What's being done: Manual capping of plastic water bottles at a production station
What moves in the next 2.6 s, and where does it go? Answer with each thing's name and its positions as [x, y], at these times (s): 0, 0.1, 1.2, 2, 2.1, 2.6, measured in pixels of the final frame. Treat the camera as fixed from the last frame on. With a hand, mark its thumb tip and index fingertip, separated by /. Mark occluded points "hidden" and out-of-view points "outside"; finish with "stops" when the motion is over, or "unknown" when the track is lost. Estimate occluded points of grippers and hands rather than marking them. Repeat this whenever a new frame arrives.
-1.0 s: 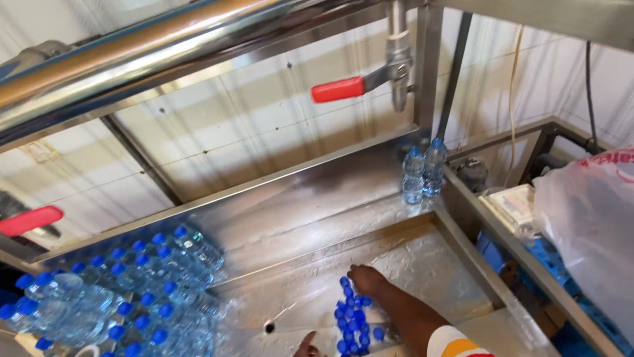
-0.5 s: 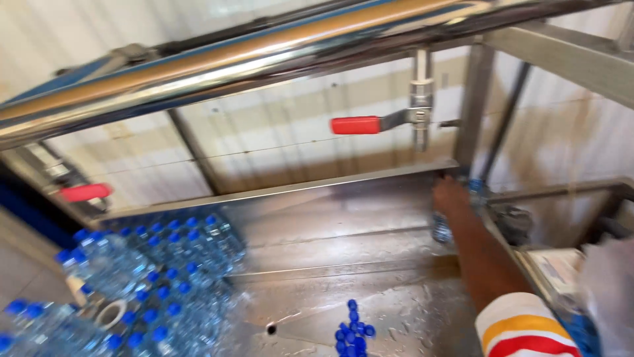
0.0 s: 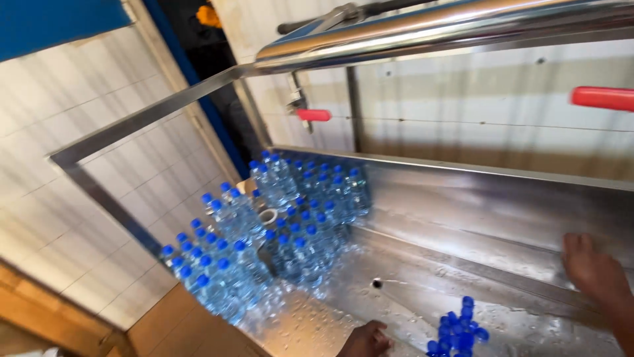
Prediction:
clear water bottle with blue cap: [526, 276] [503, 277] [318, 317] [308, 323] [303, 313] [268, 282]
left hand: [390, 341]/[387, 331] [370, 320]/[376, 326] [287, 307]/[295, 312] [281, 314]/[296, 325] [270, 308]/[275, 302] [297, 330]/[288, 295]
right hand: [571, 253]/[571, 248] [518, 263]/[519, 260] [348, 305]/[354, 291] [340, 291]/[349, 313] [347, 292]/[347, 315] [258, 262]/[273, 250]

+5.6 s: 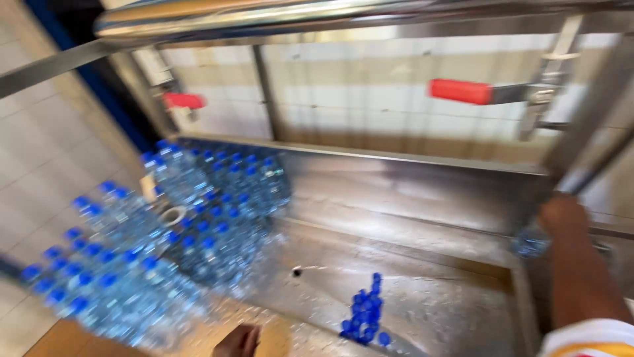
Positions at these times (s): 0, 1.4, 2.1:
clear water bottle with blue cap: [535, 238] [208, 337] [194, 329]
left hand: [257, 328]/[258, 332] [167, 333]/[179, 342] [220, 339]/[193, 322]
right hand: [545, 208]/[553, 208] [238, 305]/[242, 312] [178, 306]/[194, 310]

